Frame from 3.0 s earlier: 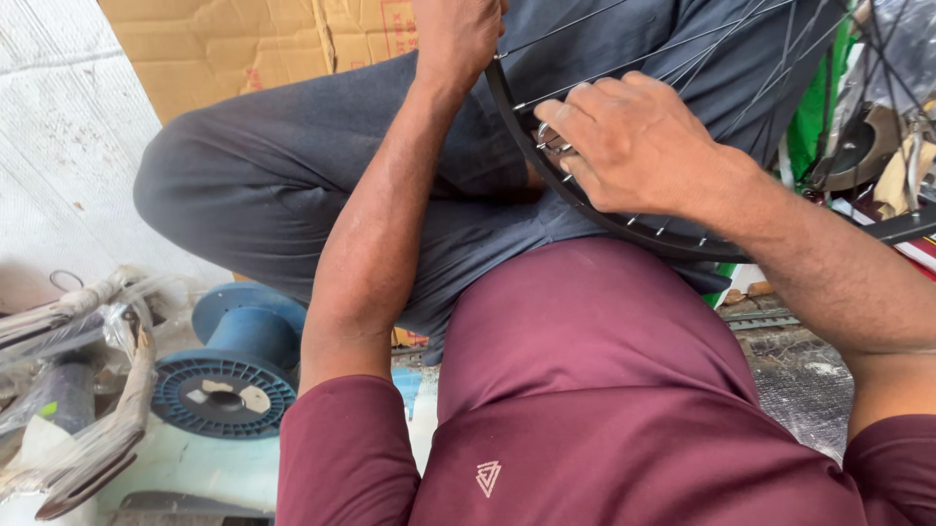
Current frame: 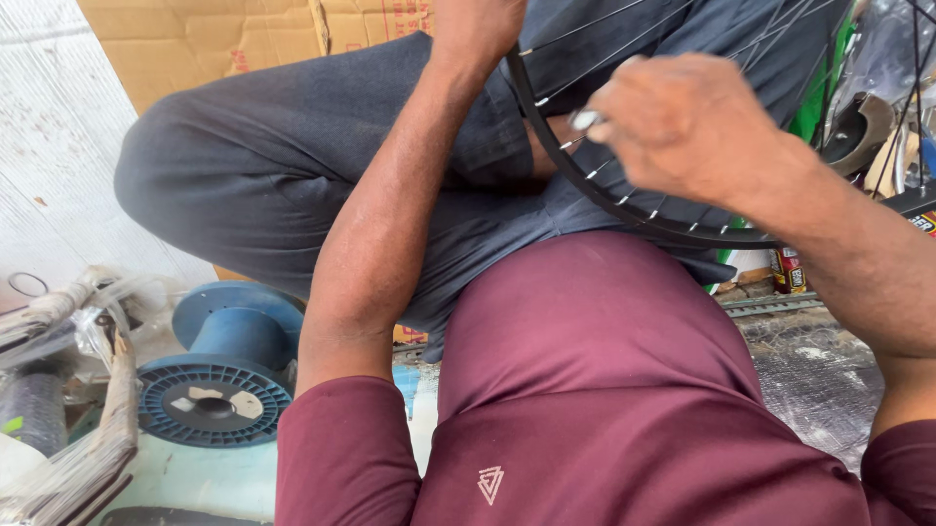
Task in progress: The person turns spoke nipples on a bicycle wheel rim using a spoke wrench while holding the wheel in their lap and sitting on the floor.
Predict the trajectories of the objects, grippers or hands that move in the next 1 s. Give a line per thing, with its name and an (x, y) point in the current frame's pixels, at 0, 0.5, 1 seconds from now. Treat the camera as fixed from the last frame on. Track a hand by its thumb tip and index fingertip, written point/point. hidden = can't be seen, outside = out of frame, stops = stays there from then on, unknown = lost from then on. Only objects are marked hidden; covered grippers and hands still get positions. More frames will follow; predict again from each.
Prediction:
round silver spoke wrench: (589, 120) (613, 131) (594, 140)
right hand: (596, 127)/(606, 117) (608, 150)/(637, 126) (597, 139)/(617, 133)

